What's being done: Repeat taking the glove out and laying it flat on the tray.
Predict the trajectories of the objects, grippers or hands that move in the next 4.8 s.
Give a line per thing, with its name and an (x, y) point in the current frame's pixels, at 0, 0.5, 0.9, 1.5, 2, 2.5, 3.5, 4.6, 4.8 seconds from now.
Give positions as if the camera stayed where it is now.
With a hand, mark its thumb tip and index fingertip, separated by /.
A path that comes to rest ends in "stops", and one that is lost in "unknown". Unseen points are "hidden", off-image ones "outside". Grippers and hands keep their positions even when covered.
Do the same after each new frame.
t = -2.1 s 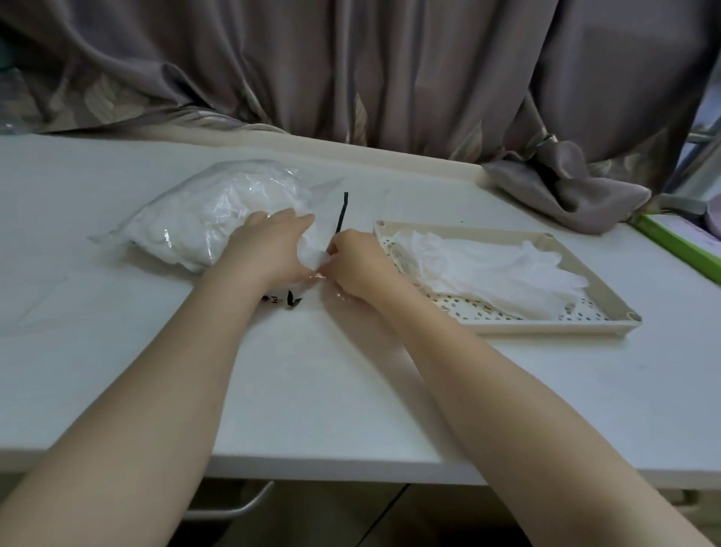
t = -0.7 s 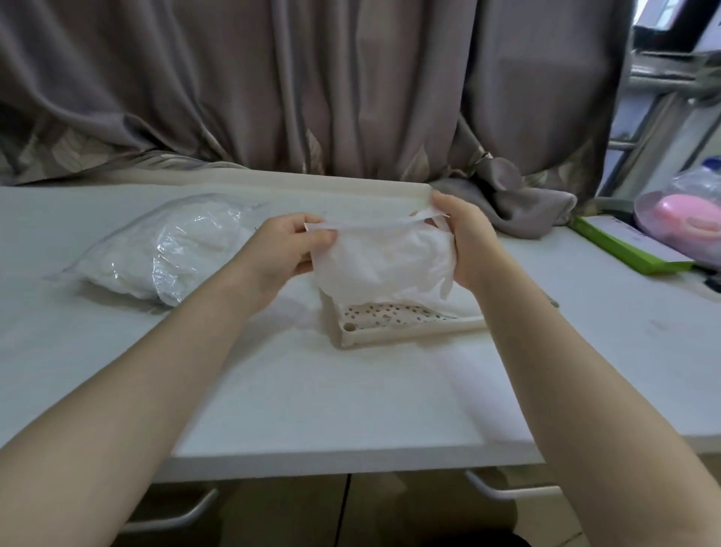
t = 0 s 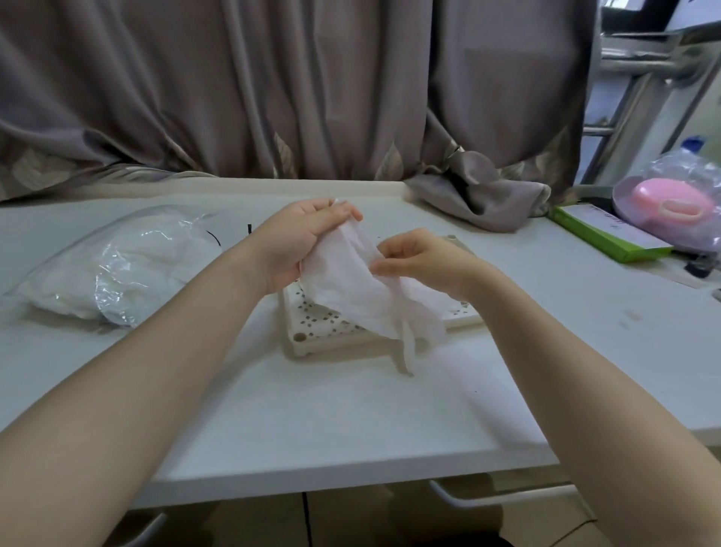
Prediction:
translucent white disposable glove: (363, 286) (403, 173) (390, 277) (382, 282) (390, 279) (368, 283) (303, 280) stops
translucent white disposable glove: hidden hidden hidden hidden hidden hidden hidden (201, 273) (202, 250)
left hand: (351, 206)/(362, 220) (353, 128)/(363, 133) (351, 256)/(352, 257) (367, 253)/(353, 262) (378, 308)/(341, 267) (347, 307)/(327, 264) (172, 256)/(182, 230) (200, 283)/(202, 239) (198, 269)/(196, 243)
right hand: (369, 270)/(370, 276) (461, 138)/(452, 148) (429, 275)/(431, 272) (399, 268)/(406, 256) (407, 307)/(442, 273) (388, 284)/(401, 236) (220, 270)/(201, 269) (205, 250)/(200, 262) (246, 201)/(235, 203)

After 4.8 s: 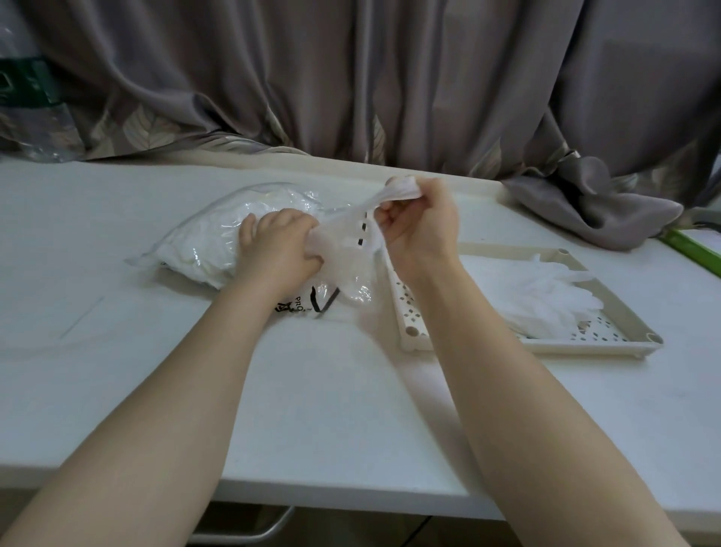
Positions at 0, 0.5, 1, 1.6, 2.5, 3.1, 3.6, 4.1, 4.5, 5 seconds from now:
translucent white disposable glove: (347, 235) (394, 261) (449, 252) (483, 275) (523, 291) (507, 293) (514, 286) (542, 293) stops
translucent white disposable glove: hidden hidden hidden hidden hidden hidden hidden (351, 271) (351, 264) (366, 252)
left hand: (317, 251)/(315, 223) (387, 274)/(366, 222) (368, 256)/(353, 187) (473, 238)/(461, 241) (463, 244)/(464, 251) (492, 237)/(489, 218) (481, 307)/(438, 258) (332, 249)/(337, 238) (326, 256)/(322, 242) (349, 224)/(321, 242)
right hand: (399, 188)/(398, 189) (443, 210)/(425, 205) (519, 202)/(537, 213) (588, 177)/(563, 182) (586, 265)/(575, 272) (531, 251)/(521, 232) (526, 317)/(548, 282) (369, 264)/(365, 270) (386, 252)/(384, 260) (414, 206)/(412, 210)

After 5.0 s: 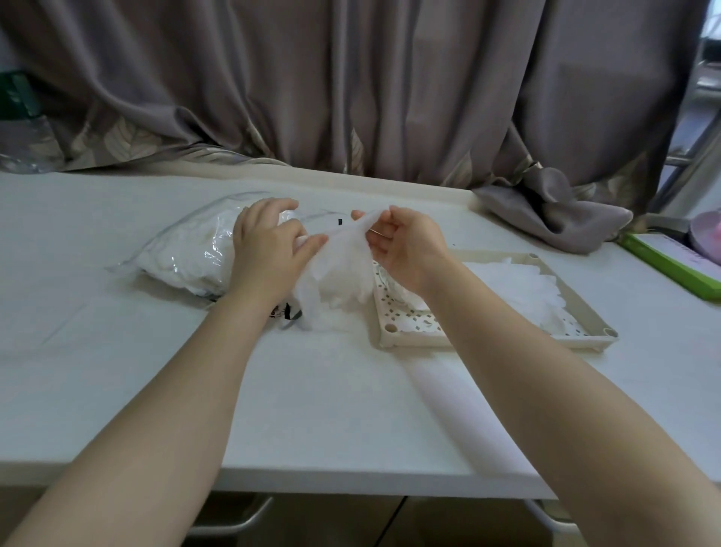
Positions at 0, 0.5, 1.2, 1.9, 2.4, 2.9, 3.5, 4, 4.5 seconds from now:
translucent white disposable glove: (340, 257) (405, 238) (542, 334) (623, 330) (644, 338) (669, 318) (542, 323) (662, 283) (610, 219)
left hand: (324, 232)/(299, 249) (420, 262)/(378, 214) (473, 276)/(483, 276) (462, 310)/(476, 300) (473, 311)/(467, 297) (470, 251)/(489, 223) (437, 222)/(445, 214) (470, 198)/(517, 205) (462, 216)/(475, 205)
right hand: (384, 214)/(381, 218) (413, 181)/(396, 184) (480, 226)/(496, 244) (519, 236)/(515, 254) (493, 251)/(481, 250) (506, 288)/(507, 285) (552, 253)/(554, 255) (524, 267)/(516, 257) (532, 255)/(544, 252)

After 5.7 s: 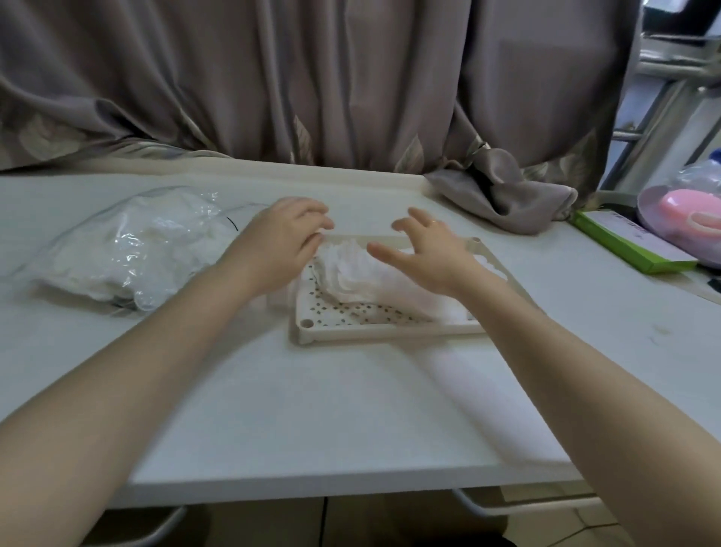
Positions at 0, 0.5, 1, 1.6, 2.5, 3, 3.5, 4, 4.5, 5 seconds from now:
translucent white disposable glove: hidden (256, 279) (287, 239) (341, 219) (427, 257) (424, 265) (414, 275) (395, 270) stops
left hand: (327, 230)/(330, 224) (263, 275)/(263, 261) (245, 250)/(252, 258) (304, 209)/(303, 208) (362, 191)/(375, 215) (371, 213)/(358, 223) (403, 308)/(375, 257) (372, 282)/(359, 238) (203, 254)/(218, 231) (198, 250)/(209, 197)
right hand: (369, 244)/(395, 222) (288, 273)/(282, 253) (354, 235)/(356, 231) (414, 224)/(396, 214) (468, 240)/(460, 243) (471, 233)/(469, 243) (413, 312)/(421, 259) (399, 286)/(420, 231) (263, 255)/(252, 253) (221, 265)/(221, 262)

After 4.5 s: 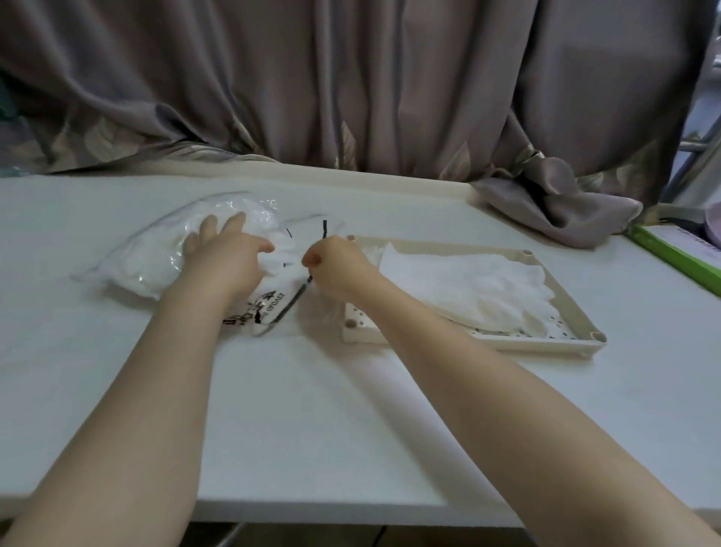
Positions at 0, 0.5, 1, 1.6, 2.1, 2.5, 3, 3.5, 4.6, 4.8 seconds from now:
translucent white disposable glove: hidden hidden (300, 233) (429, 274) (446, 281) (444, 281) (476, 263) (459, 283) (473, 285) (473, 285)
left hand: (262, 260)/(275, 237) (259, 256)/(271, 203) (286, 270)/(274, 233) (405, 315)/(395, 239) (414, 261)/(405, 253) (454, 257)/(466, 214) (429, 212)/(439, 203) (408, 242)/(416, 220) (310, 242)/(298, 232) (250, 258)/(258, 223)
right hand: (321, 263)/(308, 260) (276, 270)/(274, 268) (347, 201)/(335, 210) (474, 206)/(486, 223) (501, 214)/(508, 241) (459, 266)/(436, 259) (555, 256)/(562, 252) (511, 256)/(512, 257) (348, 257)/(346, 253) (309, 253)/(300, 258)

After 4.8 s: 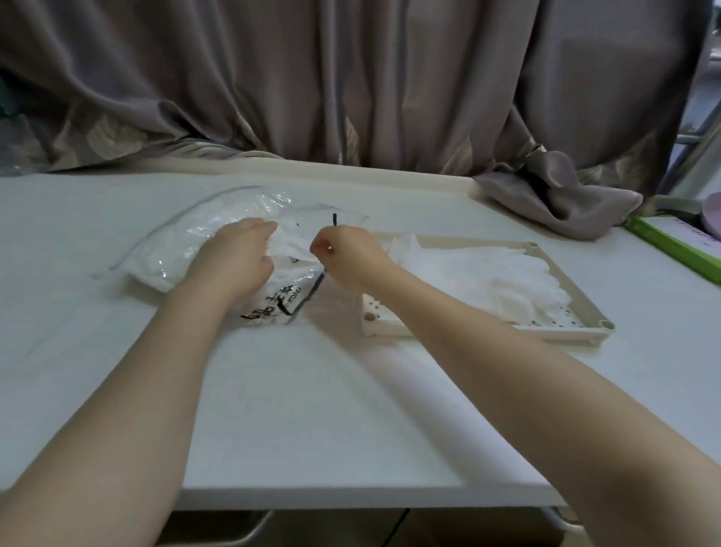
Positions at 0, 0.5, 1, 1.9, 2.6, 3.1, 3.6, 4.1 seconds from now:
translucent white disposable glove: hidden hidden (302, 236) (424, 236) (465, 253) (507, 266) (477, 266) (462, 278)
left hand: (265, 254)/(271, 219) (287, 268)/(298, 234) (283, 263)/(289, 256) (374, 252)/(374, 258) (466, 202)/(483, 226) (442, 249)/(457, 246) (421, 233)/(437, 218) (453, 300)/(430, 262)
right hand: (323, 248)/(314, 253) (308, 251)/(312, 256) (329, 228)/(319, 228) (487, 149)/(492, 162) (466, 240)/(456, 219) (548, 248)/(547, 262) (513, 239)/(518, 253) (466, 322)/(474, 263)

